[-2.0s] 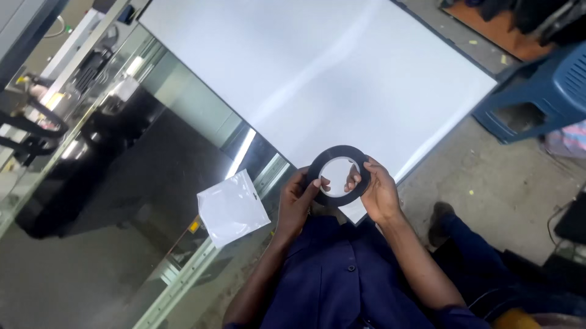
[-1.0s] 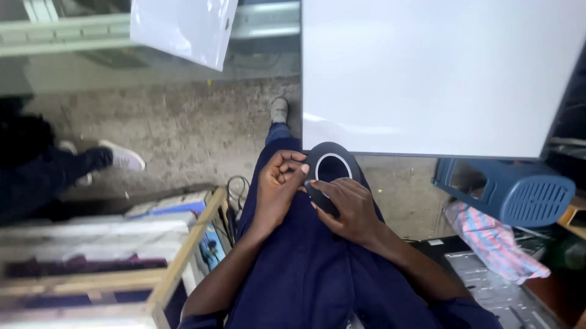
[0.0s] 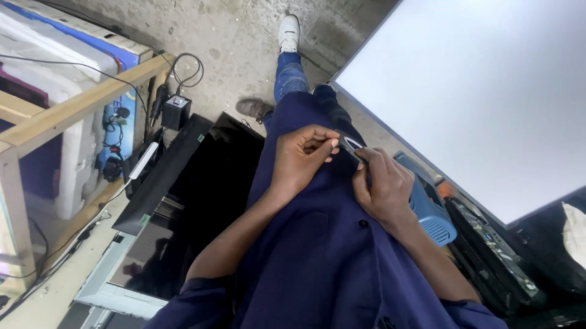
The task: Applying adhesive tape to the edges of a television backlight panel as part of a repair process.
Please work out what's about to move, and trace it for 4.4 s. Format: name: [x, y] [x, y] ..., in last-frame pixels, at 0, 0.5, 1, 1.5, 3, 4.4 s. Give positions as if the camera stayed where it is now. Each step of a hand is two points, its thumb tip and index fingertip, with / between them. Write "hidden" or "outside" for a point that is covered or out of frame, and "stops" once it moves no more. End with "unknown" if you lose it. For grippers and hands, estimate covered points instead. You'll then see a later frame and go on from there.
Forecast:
black adhesive tape roll: [355, 151] [358, 140] [357, 128] [351, 123] stops
left hand: [337, 143]/[339, 136] [332, 136]/[333, 133] [331, 95]/[334, 89] [335, 89]/[335, 83] [338, 88]/[338, 85] [333, 84]/[336, 85]
right hand: [364, 162]/[356, 151] [360, 152]/[355, 143] [354, 114]/[356, 114] [353, 92]/[351, 96] stops

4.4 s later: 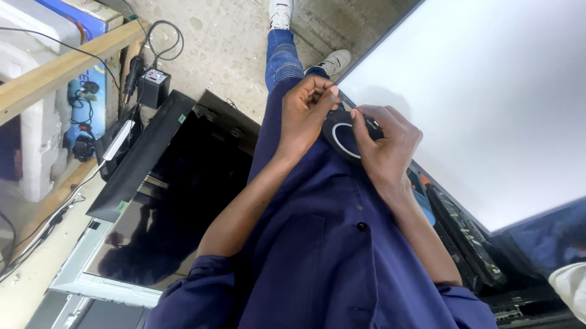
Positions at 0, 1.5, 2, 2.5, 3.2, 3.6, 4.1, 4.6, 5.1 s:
black adhesive tape roll: [352, 139] hidden hidden hidden hidden [451, 204] [479, 232] stops
left hand: [334, 90]/[338, 90] [333, 86]/[338, 92] [333, 85]/[337, 91] [334, 86]/[338, 91] [352, 106]/[357, 116] [347, 106]/[353, 116] [354, 108]/[360, 118] stops
right hand: [358, 106]/[355, 108] [393, 167]/[391, 137] [392, 168]/[391, 137] [391, 169]/[391, 137] [393, 169]/[388, 137] [429, 208]/[421, 178] [439, 213]/[438, 183] stops

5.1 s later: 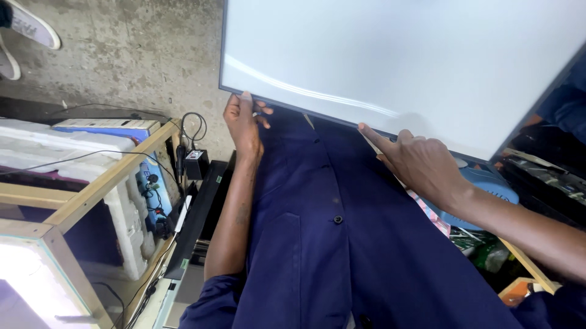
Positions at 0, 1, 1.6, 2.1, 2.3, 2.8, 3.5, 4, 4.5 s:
black adhesive tape roll: [434, 160] [439, 159] [538, 181] [558, 177] [559, 177] [562, 177] [563, 177] [564, 178] [559, 177]
left hand: [248, 97]/[256, 102] [353, 123]/[360, 133] [358, 122]/[355, 129] [360, 124]/[359, 132] [360, 123]/[358, 132] [361, 124]/[359, 132] stops
right hand: [381, 154]/[364, 125] [381, 157]/[366, 126] [465, 193]/[446, 158] [488, 190]/[464, 157] stops

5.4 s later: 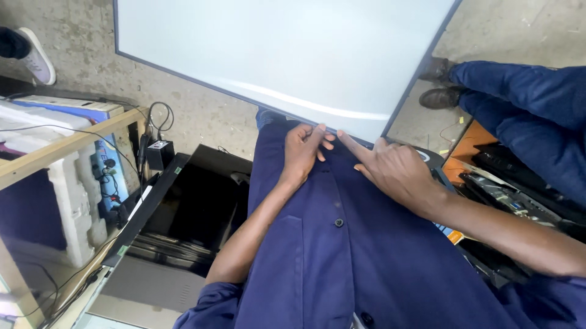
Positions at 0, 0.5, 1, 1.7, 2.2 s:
black adhesive tape roll: [414, 157] [434, 167] [438, 164] stops
right hand: [357, 167]/[341, 135] [379, 173]/[366, 142] [386, 172]/[367, 141] [392, 173]/[373, 142] [393, 174]/[375, 144]

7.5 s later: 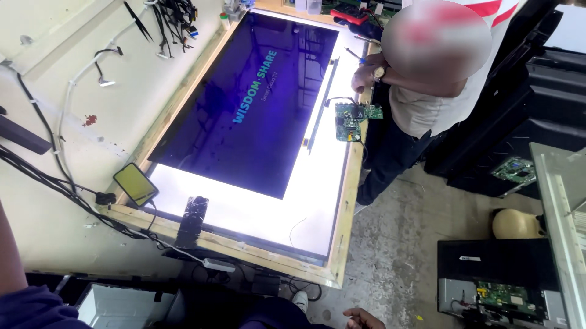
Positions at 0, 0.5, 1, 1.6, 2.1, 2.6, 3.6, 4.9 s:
scissors with black and yellow handles: hidden hidden outside [282, 219] outside outside outside outside

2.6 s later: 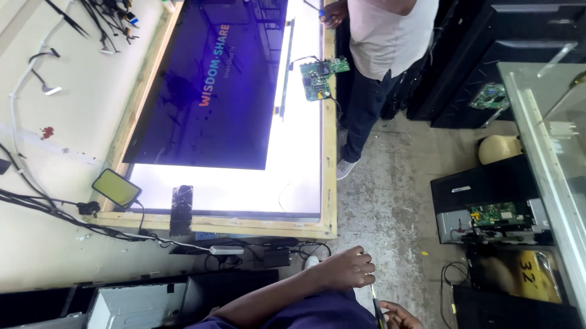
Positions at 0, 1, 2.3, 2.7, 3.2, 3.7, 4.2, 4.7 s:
scissors with black and yellow handles: [376, 306] outside outside outside outside outside outside outside
left hand: [370, 273]/[364, 279] outside outside outside outside outside outside outside
right hand: [393, 319]/[383, 305] outside outside outside outside outside outside outside

